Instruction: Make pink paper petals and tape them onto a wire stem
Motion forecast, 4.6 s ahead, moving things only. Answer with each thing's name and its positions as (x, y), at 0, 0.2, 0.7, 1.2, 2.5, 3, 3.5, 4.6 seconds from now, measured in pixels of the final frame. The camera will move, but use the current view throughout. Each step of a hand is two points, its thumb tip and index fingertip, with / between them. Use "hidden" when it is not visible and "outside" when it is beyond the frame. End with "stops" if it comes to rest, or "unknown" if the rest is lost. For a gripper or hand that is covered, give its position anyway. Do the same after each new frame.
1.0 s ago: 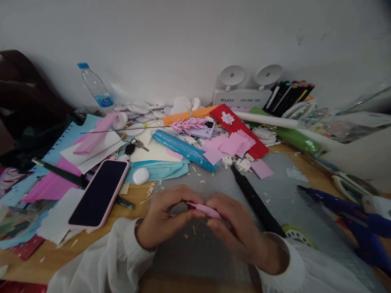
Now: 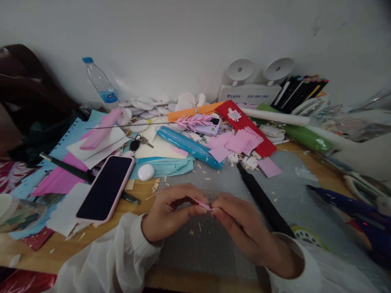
left hand: (207, 210)/(209, 207) (207, 210)/(211, 207) (200, 187)/(207, 208) (210, 206)/(203, 213) (203, 208)/(212, 205) (210, 205)/(208, 218) (204, 208)/(208, 195) (208, 201)/(205, 218)
right hand: (216, 212)/(216, 227) (212, 203)/(216, 225) (216, 205)/(208, 211) (214, 210)/(209, 214) (210, 204)/(213, 219) (217, 209)/(207, 210) (211, 202)/(213, 215) (215, 209)/(209, 213)

